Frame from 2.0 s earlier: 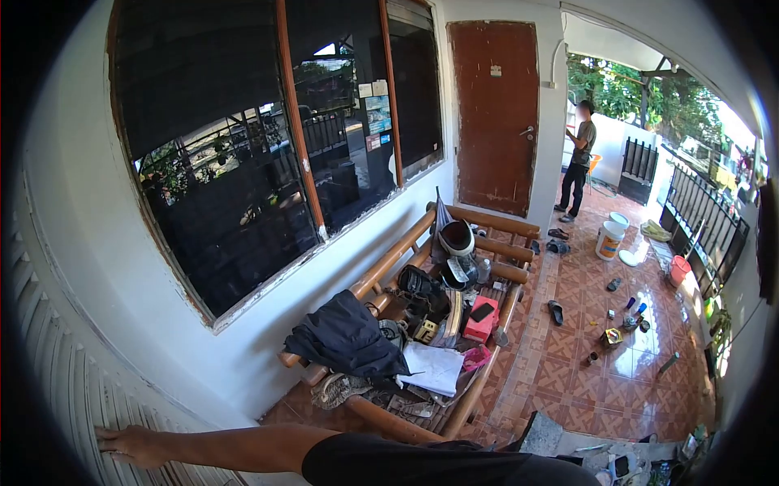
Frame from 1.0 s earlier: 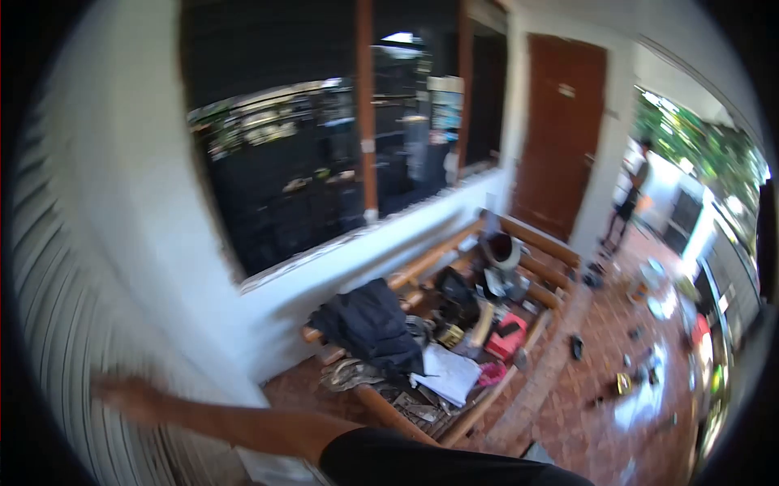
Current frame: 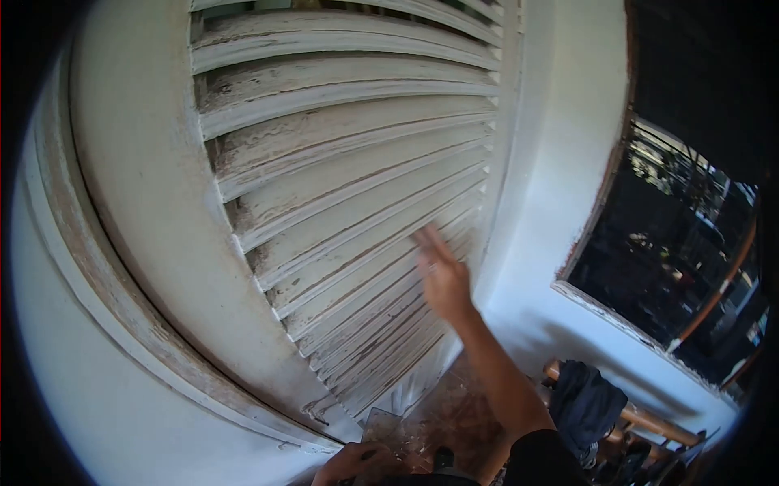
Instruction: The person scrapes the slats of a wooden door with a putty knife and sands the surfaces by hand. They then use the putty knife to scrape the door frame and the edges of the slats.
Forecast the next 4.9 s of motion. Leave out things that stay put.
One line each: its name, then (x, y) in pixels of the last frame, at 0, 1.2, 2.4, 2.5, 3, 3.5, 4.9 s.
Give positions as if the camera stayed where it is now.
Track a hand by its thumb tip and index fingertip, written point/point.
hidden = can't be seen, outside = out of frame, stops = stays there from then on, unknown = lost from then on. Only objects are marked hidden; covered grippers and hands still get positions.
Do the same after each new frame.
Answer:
metal putty knife: (381, 431) (419, 425) (461, 392) (464, 391) (477, 389) (471, 397) (385, 440)
folded piece of sandpaper: (421, 238) (464, 206) (470, 202) (479, 196) (463, 213) (469, 206) (476, 205)
left hand: (385, 456)/(388, 450) (441, 440)/(440, 437) (475, 412)/(472, 408) (480, 411)/(478, 407) (492, 408)/(491, 405) (489, 417)/(489, 414) (400, 457)/(406, 456)
right hand: (419, 258)/(414, 234) (459, 222)/(453, 204) (472, 213)/(466, 196) (474, 207)/(469, 191) (464, 218)/(456, 202) (466, 210)/(460, 195) (479, 208)/(468, 202)

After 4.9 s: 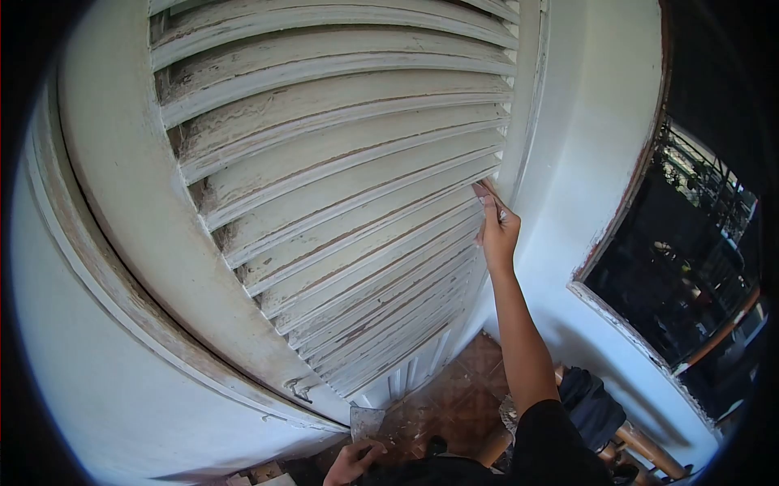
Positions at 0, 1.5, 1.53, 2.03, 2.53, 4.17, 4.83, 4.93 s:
metal putty knife: (365, 426) (376, 411) (375, 409) (464, 394) (472, 459) hidden hidden hidden
folded piece of sandpaper: (484, 193) (499, 211) (505, 218) (467, 421) (479, 461) hidden hidden hidden
left hand: (376, 446)/(383, 445) (388, 434)/(392, 427) (389, 433)/(393, 427) (458, 410)/(456, 425) (458, 468)/(455, 476) outside outside outside
right hand: (487, 197)/(476, 189) (520, 213)/(500, 217) (527, 220)/(506, 226) (487, 423)/(464, 430) outside outside outside outside

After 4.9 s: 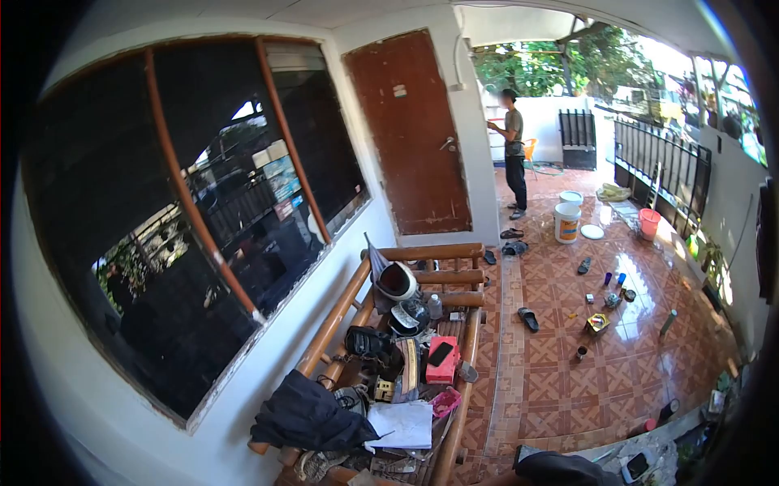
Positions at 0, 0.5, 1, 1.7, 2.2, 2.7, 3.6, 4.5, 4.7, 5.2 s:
left hand: (411, 433)/(416, 438) outside outside outside outside outside outside outside outside outside

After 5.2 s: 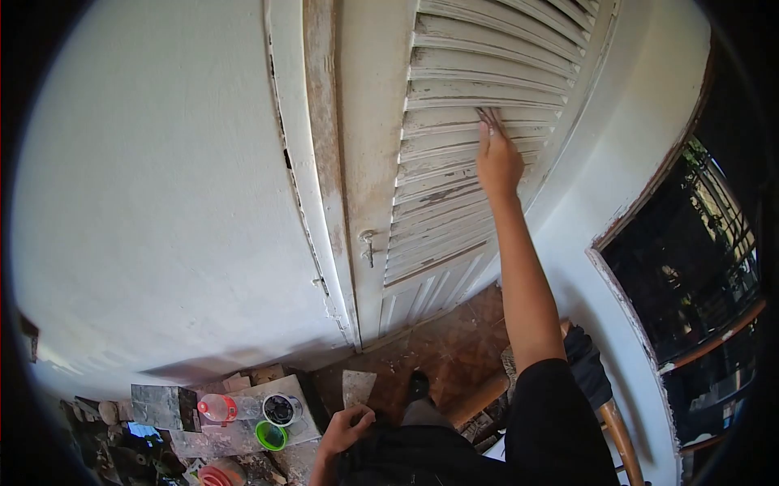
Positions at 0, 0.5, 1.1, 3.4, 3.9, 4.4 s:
metal putty knife: (357, 391) (373, 382) (412, 366) hidden (440, 302) hidden
folded piece of sandpaper: (486, 119) (434, 121) (413, 125) hidden hidden hidden
left hand: (372, 417)/(372, 418) (387, 406)/(386, 407) (423, 392)/(421, 391) unknown
right hand: (473, 125)/(474, 111) (453, 127)/(451, 114) (429, 133)/(426, 119) unknown

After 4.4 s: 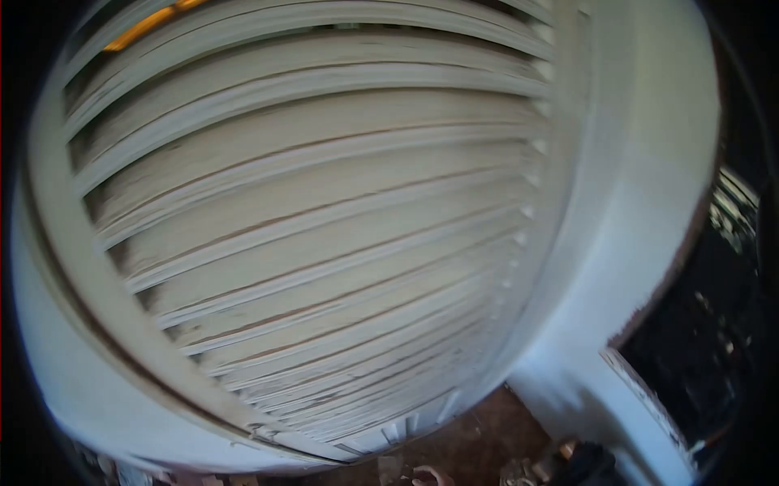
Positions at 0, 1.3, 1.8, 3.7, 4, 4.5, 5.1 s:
metal putty knife: hidden (411, 442) (403, 475) hidden outside outside (350, 465)
folded piece of sandpaper: hidden (424, 466) outside hidden (397, 485) outside (520, 383)

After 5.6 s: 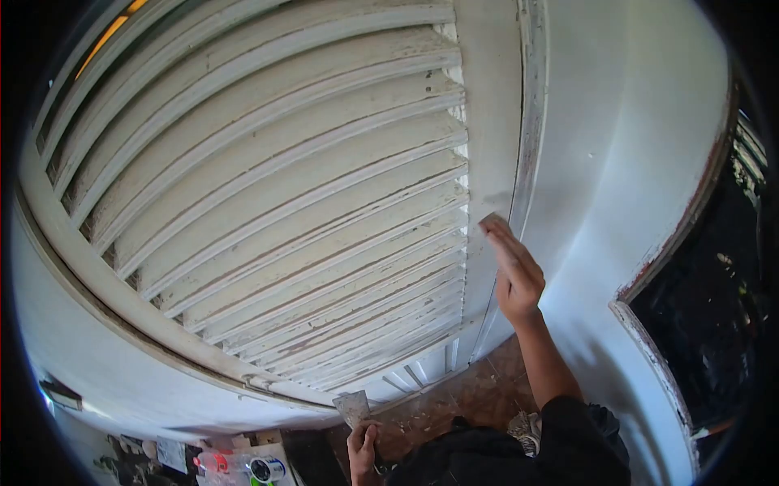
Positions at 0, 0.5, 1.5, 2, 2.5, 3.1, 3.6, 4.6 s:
metal putty knife: (354, 412) (381, 390) (415, 376) (422, 377) (430, 380) (420, 390) (418, 385) (419, 384)
folded piece of sandpaper: (489, 225) (444, 229) (444, 232) (444, 234) (445, 232) (450, 237) (453, 230) (450, 230)
left hand: (372, 426)/(378, 426) (394, 403)/(400, 403) (425, 395)/(430, 395) (434, 394)/(439, 394) (440, 397)/(443, 396) (433, 408)/(437, 406) (430, 402)/(433, 402) (430, 400)/(434, 399)
right hand: (502, 249)/(489, 230) (456, 247)/(437, 226) (451, 241)/(434, 223) (438, 243)/(429, 219) (437, 237)/(429, 217) (448, 241)/(435, 219) (448, 236)/(435, 212) (445, 237)/(434, 212)

